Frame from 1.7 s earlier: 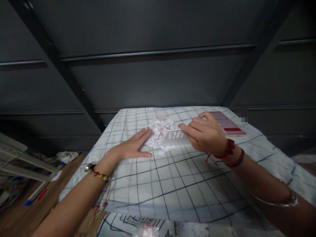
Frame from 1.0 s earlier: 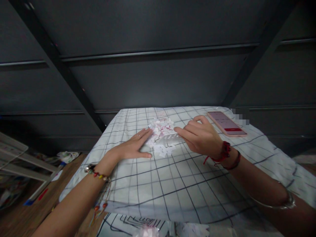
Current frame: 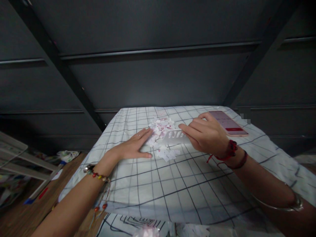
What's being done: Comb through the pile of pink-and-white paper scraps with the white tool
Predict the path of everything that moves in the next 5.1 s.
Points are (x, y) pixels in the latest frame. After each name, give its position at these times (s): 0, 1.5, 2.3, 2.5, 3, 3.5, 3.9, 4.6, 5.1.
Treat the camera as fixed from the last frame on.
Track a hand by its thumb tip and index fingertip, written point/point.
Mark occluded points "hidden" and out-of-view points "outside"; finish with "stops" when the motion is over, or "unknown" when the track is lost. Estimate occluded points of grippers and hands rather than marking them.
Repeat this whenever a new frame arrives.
white slotted plastic scraper: (175, 138) (197, 138) (199, 140) (199, 135) (198, 142) (197, 134) (196, 142) (190, 152) (181, 155)
right hand: (188, 129)/(181, 129) (203, 125)/(201, 128) (203, 127)/(200, 129) (205, 124)/(201, 126) (201, 128)/(200, 131) (205, 123)/(201, 125) (199, 129)/(200, 134) (194, 137)/(191, 140) (189, 142)/(186, 145)

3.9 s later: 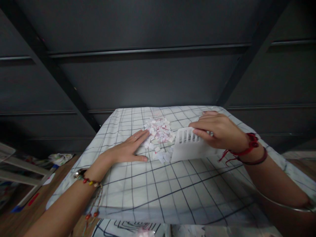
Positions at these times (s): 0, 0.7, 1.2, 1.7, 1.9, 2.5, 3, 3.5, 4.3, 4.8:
white slotted plastic scraper: (190, 144) (184, 154) (174, 157) (174, 170) (173, 181) (165, 195) (184, 140) (184, 133) (190, 138) (187, 139)
pile of pink-and-white paper scraps: (159, 132) (158, 133) (155, 135) (152, 143) (152, 143) (152, 143) (157, 135) (160, 128) stops
left hand: (147, 161)/(150, 133) (146, 162)/(149, 133) (129, 185)/(134, 149) (120, 197)/(129, 165) (119, 205)/(128, 170) (119, 205)/(128, 171) (147, 174)/(152, 147) (155, 165)/(160, 136) unknown
right hand: (192, 130)/(194, 135) (187, 139)/(185, 142) (183, 144)/(180, 147) (182, 157)/(179, 157) (179, 164)/(178, 165) (177, 176)/(169, 173) (194, 130)/(189, 128) (194, 125)/(188, 125) (197, 127)/(196, 130) (193, 128)/(191, 130)

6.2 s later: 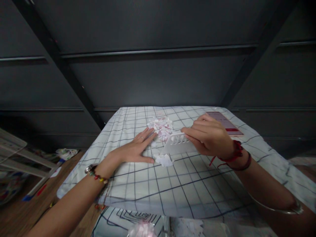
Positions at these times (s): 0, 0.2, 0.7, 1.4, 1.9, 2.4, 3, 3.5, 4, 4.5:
white slotted plastic scraper: (179, 144) (176, 142) (182, 149) (182, 144) (180, 147) (179, 144) (178, 148) (176, 151) (177, 150) (182, 148)
small clump of white paper scraps: (163, 160) (163, 160) (166, 168) stops
right hand: (188, 134)/(183, 135) (189, 134)/(183, 135) (192, 139)/(188, 142) (192, 135)/(190, 137) (190, 137)/(188, 140) (190, 136)/(187, 138) (191, 140)/(186, 141) (187, 144)/(180, 144) (189, 140)/(183, 141) (192, 139)/(189, 142)

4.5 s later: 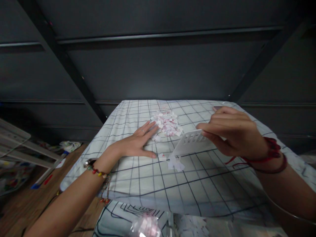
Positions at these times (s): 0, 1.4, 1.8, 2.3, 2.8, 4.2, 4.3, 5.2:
white slotted plastic scraper: (192, 143) (180, 151) (184, 153) (195, 166) (209, 194) (233, 144) (212, 132) (190, 128)
small clump of white paper scraps: (175, 163) (176, 167) (181, 173) (183, 183) (193, 200) hidden hidden hidden
right hand: (204, 133)/(201, 136) (196, 143)/(190, 143) (197, 143)/(192, 144) (213, 157)/(208, 159) (243, 191)/(233, 191) (261, 134)/(246, 130) (230, 121)/(222, 120) (205, 119)/(202, 123)

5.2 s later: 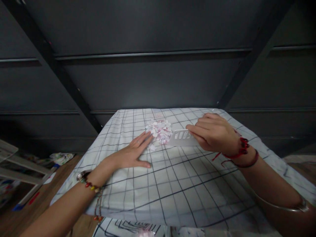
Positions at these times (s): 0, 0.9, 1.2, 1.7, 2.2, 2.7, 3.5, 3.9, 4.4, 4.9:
white slotted plastic scraper: (181, 138) (182, 140) (176, 137) (177, 139) (177, 144) (173, 145) (175, 145) (179, 145) (165, 172) (156, 198)
pile of pink-and-white paper scraps: (159, 132) (159, 133) (158, 132) (158, 132) (159, 132) (159, 131) (158, 133) (157, 135) (153, 144) (153, 144)
right hand: (193, 130)/(191, 134) (192, 131)/(191, 134) (188, 131)/(183, 132) (191, 132)/(186, 133) (188, 136)/(184, 137) (185, 138)/(181, 138) (187, 139)/(186, 143) (189, 136)/(186, 136) (184, 171)/(178, 168) (180, 200)/(172, 193)

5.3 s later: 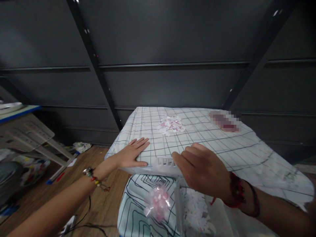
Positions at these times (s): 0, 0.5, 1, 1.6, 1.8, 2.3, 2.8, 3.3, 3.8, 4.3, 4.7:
white slotted plastic scraper: (167, 165) (191, 126) (191, 117) (189, 118) (186, 118) (179, 123) (178, 122) (183, 119) (162, 115) (159, 117) (157, 117)
pile of pink-and-white paper scraps: (171, 125) (171, 125) (173, 119) (174, 117) (173, 118) (172, 119) (172, 120) (170, 120) (168, 123) (170, 126) (170, 126)
left hand: (147, 167)/(151, 143) (152, 150)/(155, 137) (174, 142)/(174, 123) (170, 134)/(174, 122) (169, 132)/(171, 121) (168, 138)/(161, 121) (166, 137)/(151, 123) (163, 137)/(148, 125) (157, 139)/(144, 125) stops
right hand: (181, 160)/(177, 162) (198, 119)/(197, 120) (197, 110)/(194, 112) (197, 114)/(193, 114) (195, 114)/(192, 114) (191, 119)/(184, 119) (190, 119)/(183, 120) (192, 115)/(191, 116) (169, 104)/(170, 108) (163, 111)/(163, 113) (161, 113)/(161, 115)

